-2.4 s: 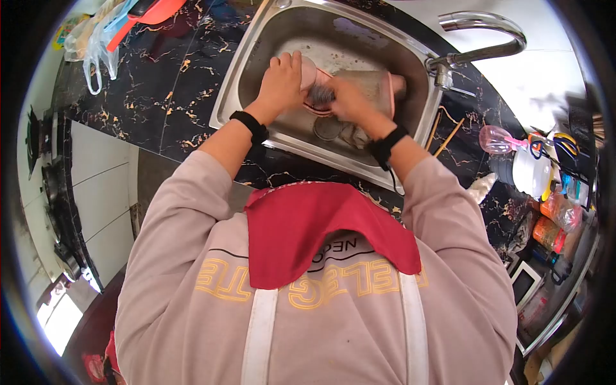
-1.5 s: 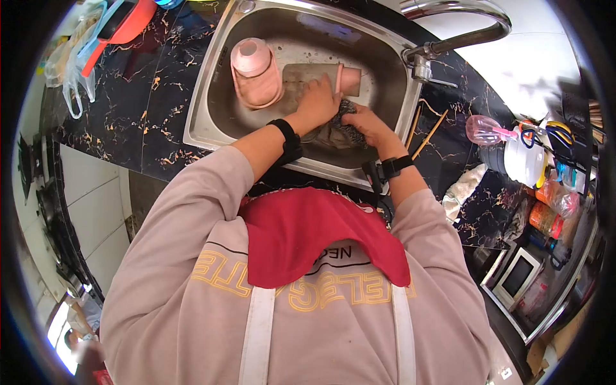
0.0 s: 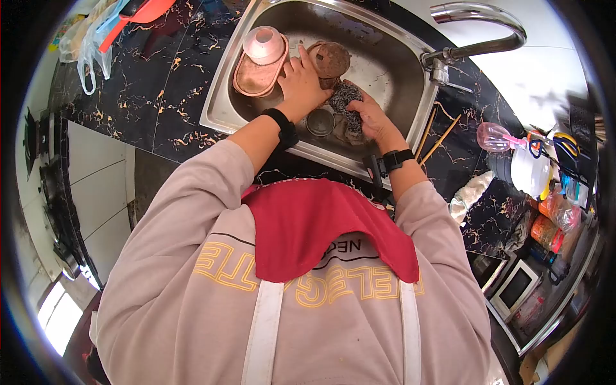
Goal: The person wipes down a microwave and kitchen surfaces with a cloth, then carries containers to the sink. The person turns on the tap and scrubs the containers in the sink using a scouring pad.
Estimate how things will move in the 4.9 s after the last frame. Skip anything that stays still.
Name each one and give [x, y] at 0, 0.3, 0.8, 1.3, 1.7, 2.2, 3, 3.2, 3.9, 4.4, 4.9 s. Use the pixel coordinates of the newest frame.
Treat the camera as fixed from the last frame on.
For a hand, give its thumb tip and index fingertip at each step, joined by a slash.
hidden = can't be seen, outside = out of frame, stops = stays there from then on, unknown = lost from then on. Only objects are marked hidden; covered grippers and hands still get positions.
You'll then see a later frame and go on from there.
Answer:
steel wool scouring pad: [346, 99] [362, 104] [362, 96] [341, 85] [347, 57] [340, 63] [352, 61] [338, 96] [322, 82] [332, 87] [360, 78]
clear container with grimy pink lid and cap: [325, 65] [323, 70] [338, 112] [333, 100] [338, 94] [336, 94] [338, 95] [336, 103] [327, 92] [335, 95] [335, 94]
left hand: [330, 92]/[299, 48] [327, 102]/[299, 54] [325, 137]/[330, 89] [326, 127]/[315, 79] [327, 126]/[319, 77] [328, 122]/[319, 73] [329, 127]/[320, 77] [328, 126]/[320, 79] [328, 123]/[320, 99] [328, 123]/[317, 75] [330, 123]/[320, 74]
right hand: [348, 105]/[342, 86] [358, 113]/[357, 100] [361, 113]/[367, 97] [346, 92]/[346, 75] [346, 68]/[352, 59] [341, 76]/[345, 61] [350, 76]/[354, 63] [341, 95]/[340, 80] [326, 88]/[323, 72] [336, 91]/[330, 73] [354, 83]/[362, 70]

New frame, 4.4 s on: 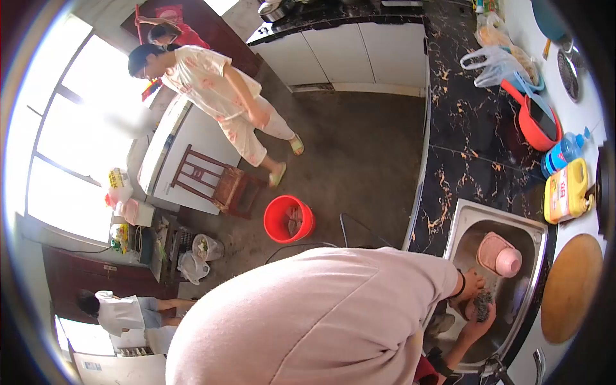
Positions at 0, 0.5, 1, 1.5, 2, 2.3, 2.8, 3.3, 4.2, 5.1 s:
steel wool scouring pad: [482, 306] [484, 321] [505, 300] [497, 303] [467, 323] [491, 313] [491, 330] [471, 337] [462, 335] [481, 318]
left hand: [450, 304]/[485, 290] [449, 306]/[486, 292] [453, 299]/[489, 287] [450, 300]/[487, 292] [452, 299]/[489, 288] [451, 299]/[488, 291] [452, 299]/[489, 292] [452, 299]/[489, 291] [450, 298]/[487, 299] [450, 298]/[485, 304]
right hand: [480, 309]/[492, 303] [481, 318]/[488, 320] [505, 302]/[508, 300] [495, 305]/[492, 302] [462, 321]/[462, 323] [488, 312]/[486, 312] [486, 331]/[483, 329] [471, 331]/[467, 329] [460, 332]/[463, 332] [475, 316]/[472, 322]

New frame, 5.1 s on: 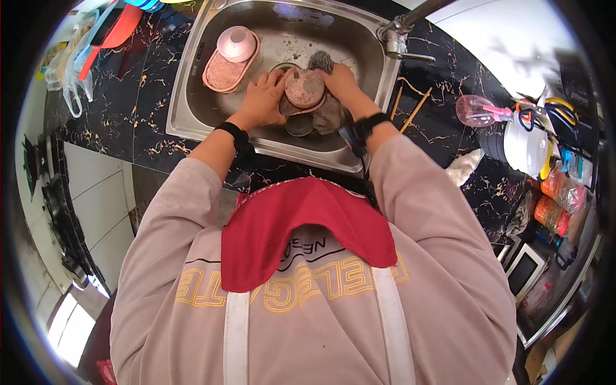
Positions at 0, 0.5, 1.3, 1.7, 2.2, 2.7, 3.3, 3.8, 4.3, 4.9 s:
steel wool scouring pad: [321, 63] [317, 61] [331, 90] [336, 58] [308, 66] [286, 57] [314, 41] [315, 93] [308, 99] [315, 85]
clear container with grimy pink lid and cap: [302, 91] [307, 95] [303, 79] [299, 72] [300, 80] [295, 79] [300, 76] [304, 70] [302, 68] [302, 63]
left hand: [280, 117]/[291, 67] [275, 113]/[305, 69] [284, 82]/[274, 57] [296, 97]/[279, 61] [294, 101]/[284, 67] [289, 99]/[279, 62] [290, 99]/[280, 62] [294, 96]/[278, 62] stops
right hand: [314, 72]/[326, 72] [316, 74]/[323, 61] [320, 93]/[319, 94] [330, 67]/[339, 60] [316, 76]/[316, 63] [293, 64]/[292, 55] [317, 49]/[321, 37] [315, 107]/[326, 101] [310, 105]/[321, 102] [313, 96]/[324, 88]

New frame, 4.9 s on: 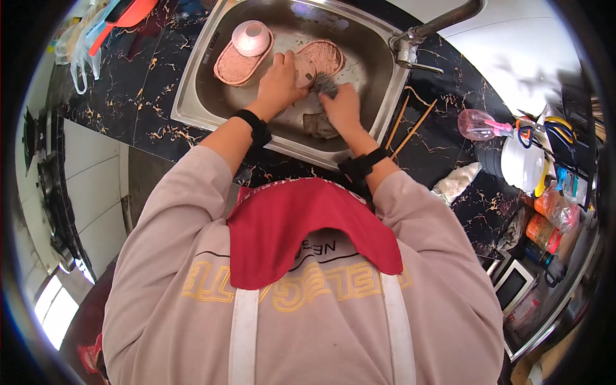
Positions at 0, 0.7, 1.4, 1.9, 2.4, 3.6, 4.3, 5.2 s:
steel wool scouring pad: [325, 86] [336, 58] hidden hidden hidden [338, 60] [335, 79] [304, 45]
clear container with grimy pink lid and cap: [315, 63] [313, 66] [296, 74] [281, 89] [291, 98] [281, 87] [286, 84] [288, 84]
left hand: [304, 90]/[291, 58] [305, 91]/[293, 59] [298, 93]/[280, 67] [286, 107]/[265, 85] [293, 116]/[280, 85] [278, 115]/[260, 79] [278, 114]/[263, 76] [278, 113]/[265, 76]
right hand: [322, 96]/[333, 90] [331, 66]/[340, 52] [332, 33]/[330, 37] [231, 90]/[232, 86] [227, 103]/[226, 97] [329, 58]/[326, 57] [320, 78]/[330, 80] [300, 54]/[309, 48]

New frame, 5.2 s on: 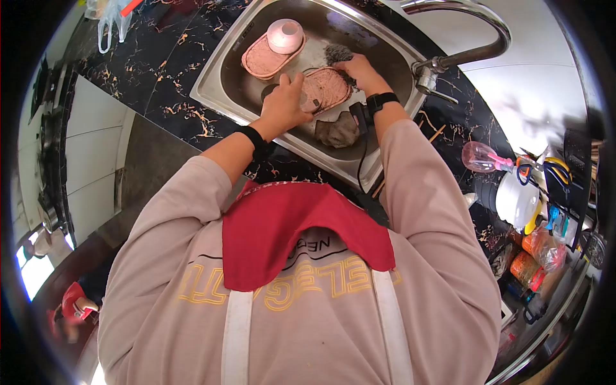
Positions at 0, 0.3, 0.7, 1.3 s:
steel wool scouring pad: [338, 56] [360, 81] [354, 65] [339, 89]
right hand: [333, 63]/[341, 60] [350, 86]/[350, 80] [344, 69]/[352, 74] [332, 102]/[340, 79]

